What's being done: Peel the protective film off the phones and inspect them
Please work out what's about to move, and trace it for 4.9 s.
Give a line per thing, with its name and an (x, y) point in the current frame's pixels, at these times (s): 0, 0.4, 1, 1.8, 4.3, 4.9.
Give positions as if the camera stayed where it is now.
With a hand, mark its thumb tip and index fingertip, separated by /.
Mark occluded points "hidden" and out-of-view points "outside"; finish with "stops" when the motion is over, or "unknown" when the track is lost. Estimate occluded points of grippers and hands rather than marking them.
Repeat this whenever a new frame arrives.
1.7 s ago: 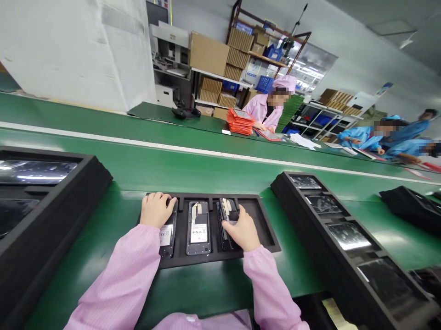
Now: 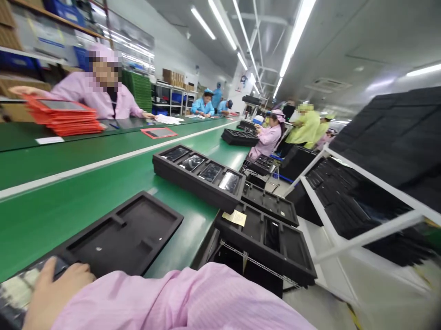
stack of four black phones: hidden hidden (4, 308) outside outside (7, 318)

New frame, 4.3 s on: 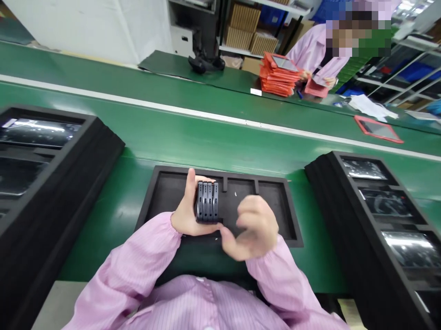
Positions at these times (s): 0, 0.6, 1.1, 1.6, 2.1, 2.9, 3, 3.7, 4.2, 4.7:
stack of four black phones: (207, 202) (214, 216) (226, 209) (213, 203) (216, 223) (216, 233) (216, 234) (216, 228) (217, 224) (217, 231)
left hand: (220, 225)/(193, 163) (213, 261)/(214, 189) (219, 262)/(229, 191) (219, 243)/(222, 185) (215, 277)/(210, 190) (225, 275)/(218, 207) (225, 274)/(218, 207) (222, 266)/(218, 202) (228, 252)/(220, 198) (227, 259)/(220, 205)
right hand: (224, 228)/(236, 205) (205, 235)/(216, 195) unknown

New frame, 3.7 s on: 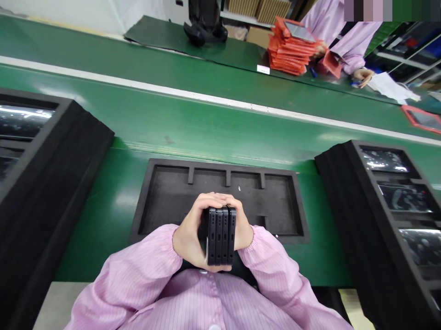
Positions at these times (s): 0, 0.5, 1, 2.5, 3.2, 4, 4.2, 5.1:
stack of four black phones: (220, 236) (222, 230) (222, 239) (223, 240) (224, 248) stops
left hand: (229, 283)/(224, 208) (236, 264)/(226, 202) (235, 272)/(226, 210) (232, 274)/(225, 212) (232, 283)/(229, 222) (230, 276)/(226, 241) (231, 276)/(233, 229) (226, 287)/(223, 244)
right hand: (206, 251)/(223, 202) (206, 252)/(223, 199) (209, 252)/(222, 203) (213, 253)/(223, 204) (207, 259)/(223, 213) stops

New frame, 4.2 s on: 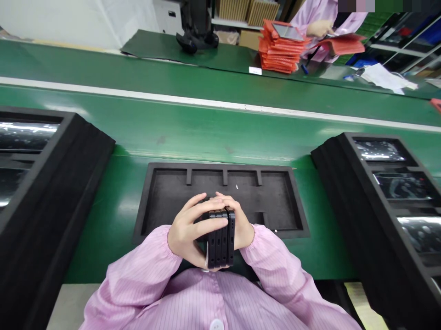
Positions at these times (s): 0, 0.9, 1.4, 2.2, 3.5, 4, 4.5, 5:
stack of four black phones: (220, 239) (219, 240) (220, 240) (216, 241) (221, 239) (211, 233) (217, 233) (221, 229)
left hand: (227, 267)/(226, 221) (223, 278)/(217, 236) unknown
right hand: (208, 254)/(219, 204) (208, 254)/(216, 205) (208, 255)/(216, 206) (205, 250)/(211, 209) (208, 246)/(216, 205) (204, 240)/(210, 204) (208, 235)/(214, 202) (208, 237)/(217, 199)

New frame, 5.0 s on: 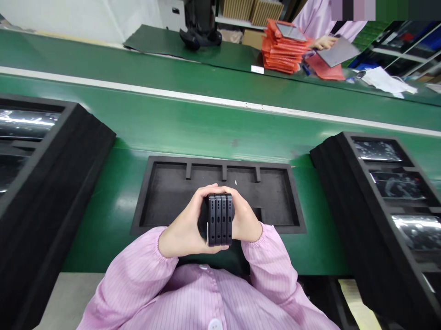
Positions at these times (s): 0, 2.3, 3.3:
stack of four black phones: (220, 220) (207, 195) (211, 197)
right hand: (207, 228)/(216, 191) (216, 180)/(214, 169) (202, 187)/(211, 162)

